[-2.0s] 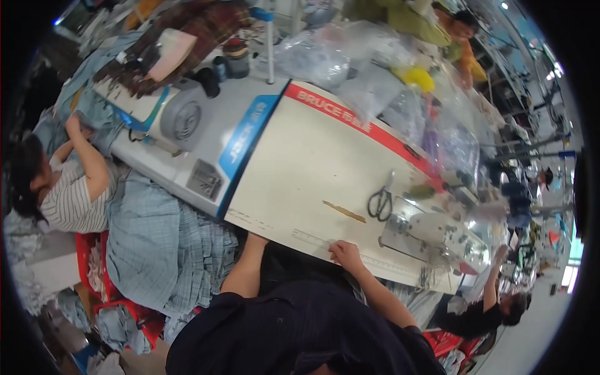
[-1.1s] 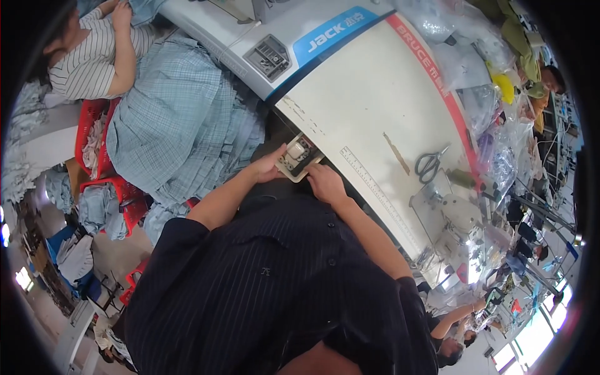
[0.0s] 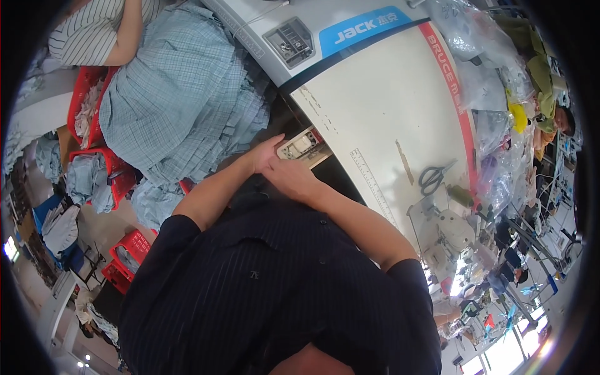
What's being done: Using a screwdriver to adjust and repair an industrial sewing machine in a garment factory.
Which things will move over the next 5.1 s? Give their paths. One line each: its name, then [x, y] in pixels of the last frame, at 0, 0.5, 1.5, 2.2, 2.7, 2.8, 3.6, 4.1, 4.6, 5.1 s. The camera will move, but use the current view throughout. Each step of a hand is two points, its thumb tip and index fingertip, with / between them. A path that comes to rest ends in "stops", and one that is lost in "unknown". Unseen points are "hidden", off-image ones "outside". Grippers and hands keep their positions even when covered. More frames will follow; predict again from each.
long black-handled screwdriver: hidden [318, 188] [423, 277] [425, 325] [447, 339] [453, 335] [466, 324] [470, 318] [473, 309] [474, 303]
left hand: [284, 134]/[298, 145] [301, 126]/[318, 135] [380, 195]/[375, 187] [445, 237]/[473, 222] [445, 232]/[472, 227] [447, 231]/[472, 225] [468, 215]/[466, 206] stops
right hand: [273, 178]/[271, 173] [313, 194]/[317, 178] [419, 273]/[429, 273] [427, 330]/[429, 332] [448, 347]/[448, 348] [455, 343]/[454, 344] [470, 328]/[470, 327] [477, 321]/[475, 321] [481, 309]/[478, 312] [484, 302]/[482, 305]

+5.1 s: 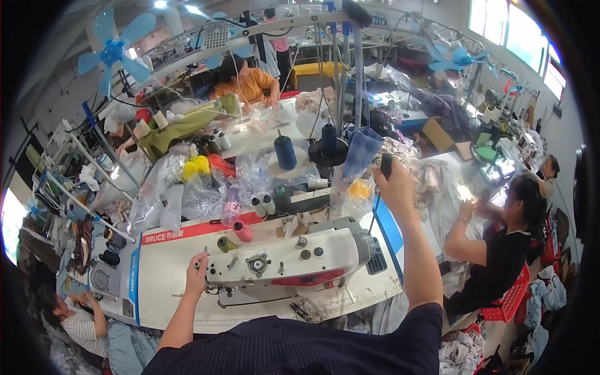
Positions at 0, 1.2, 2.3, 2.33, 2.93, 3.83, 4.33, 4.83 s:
long black-handled screwdriver: [380, 194] [387, 216] [399, 268] [399, 269] [396, 285] [394, 290] [380, 286] [385, 292]
left hand: [204, 259]/[206, 256] [191, 251]/[198, 254] [201, 255]/[206, 254] stops
right hand: [376, 169]/[389, 168] [384, 200]/[393, 201] [418, 278]/[420, 276] [418, 280]/[419, 277] [412, 301]/[410, 298] [403, 311]/[406, 301] [379, 307]/[385, 298] [384, 315]/[387, 310]

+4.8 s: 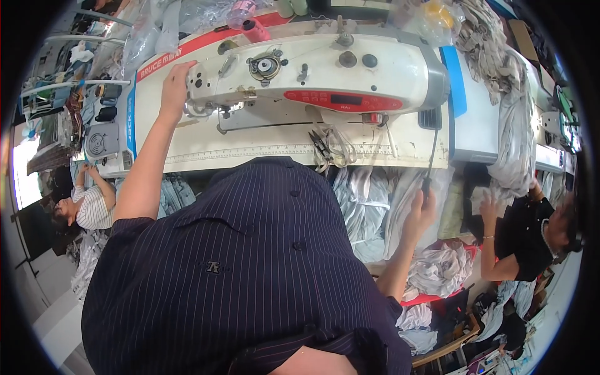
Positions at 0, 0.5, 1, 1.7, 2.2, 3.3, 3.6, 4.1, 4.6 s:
long black-handled screwdriver: [431, 161] [433, 176] [417, 150] [415, 150] [401, 138] [413, 147] [402, 136] [398, 140] [403, 148]
left hand: [185, 67]/[196, 62] [184, 73]/[192, 66] [176, 71]/[187, 68] [169, 70]/[180, 68] [165, 71]/[175, 67] [173, 66]/[185, 64] [176, 64]/[187, 63] [173, 66]/[183, 65] [172, 67]/[183, 65]
right hand: [420, 191]/[425, 185] [426, 202]/[432, 196] [410, 176]/[417, 183] [409, 185]/[411, 192] [400, 164]/[407, 168] [408, 180]/[413, 182] [399, 164]/[406, 167] [392, 170]/[400, 173] [393, 181]/[399, 182]

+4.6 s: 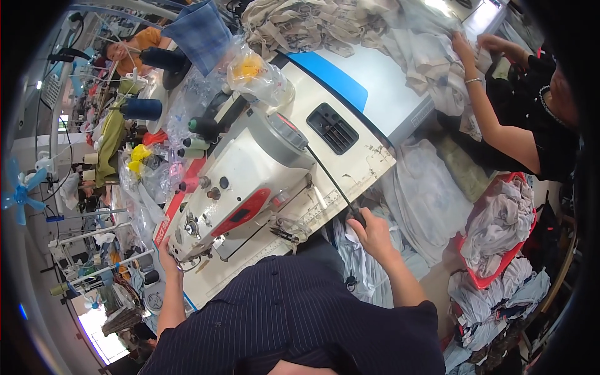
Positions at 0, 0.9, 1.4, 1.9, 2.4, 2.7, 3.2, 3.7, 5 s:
long black-handled screwdriver: [338, 187] [338, 156] [329, 151] [319, 148] [312, 144] [323, 153] [348, 149] [345, 148] [344, 143]
right hand: [349, 222]/[359, 216] [372, 187]/[377, 180] [364, 185]/[362, 178] [316, 161]/[317, 157] [334, 168]/[333, 158] [348, 177]/[344, 161] [348, 159]/[348, 146] [346, 156]/[354, 162] [350, 151]/[356, 156]

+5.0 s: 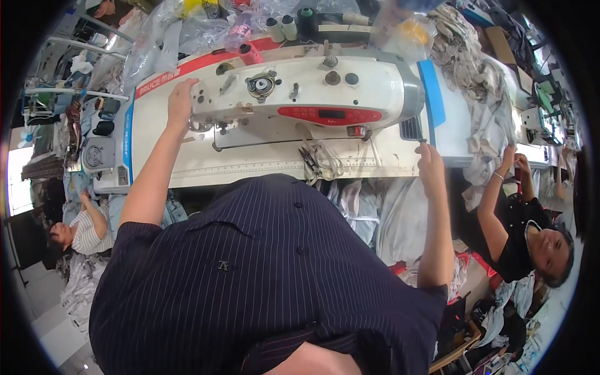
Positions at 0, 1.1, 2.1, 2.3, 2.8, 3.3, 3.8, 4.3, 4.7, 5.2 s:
long black-handled screwdriver: [421, 137] [410, 129] [434, 135] [451, 147] [454, 137] [436, 135] [418, 136] [413, 141] [404, 137] [416, 177]
left hand: [189, 82]/[198, 79] [188, 84]/[198, 83] [219, 82]/[221, 78] [224, 79]/[227, 72] [219, 75]/[221, 72] [209, 81]/[214, 79] [202, 84]/[208, 82] [199, 87]/[205, 83] [194, 87]/[203, 84] [190, 83]/[199, 81]
right hand: [424, 145]/[418, 151] [406, 134]/[410, 132] [426, 138]/[432, 146] [439, 145]/[443, 154] [451, 148]/[457, 155] [430, 139]/[437, 148] [411, 133]/[418, 137] [406, 143]/[413, 148] [399, 139]/[406, 142] [412, 192]/[418, 193]

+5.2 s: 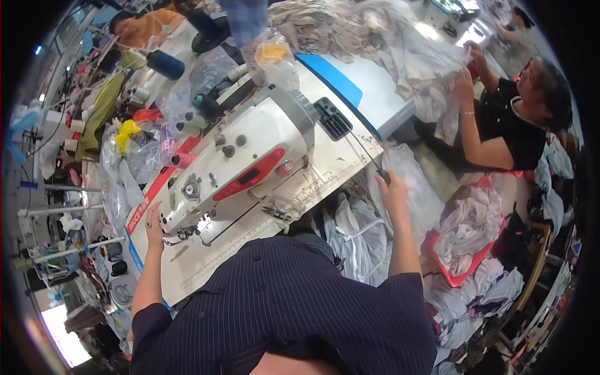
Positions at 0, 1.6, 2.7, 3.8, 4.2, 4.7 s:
long black-handled screwdriver: [372, 160] [297, 19] [328, 34] [381, 141] [372, 143] [369, 142]
right hand: [377, 176]/[384, 172] outside outside [438, 149]/[423, 151] [424, 154]/[411, 157] [417, 155]/[406, 157]

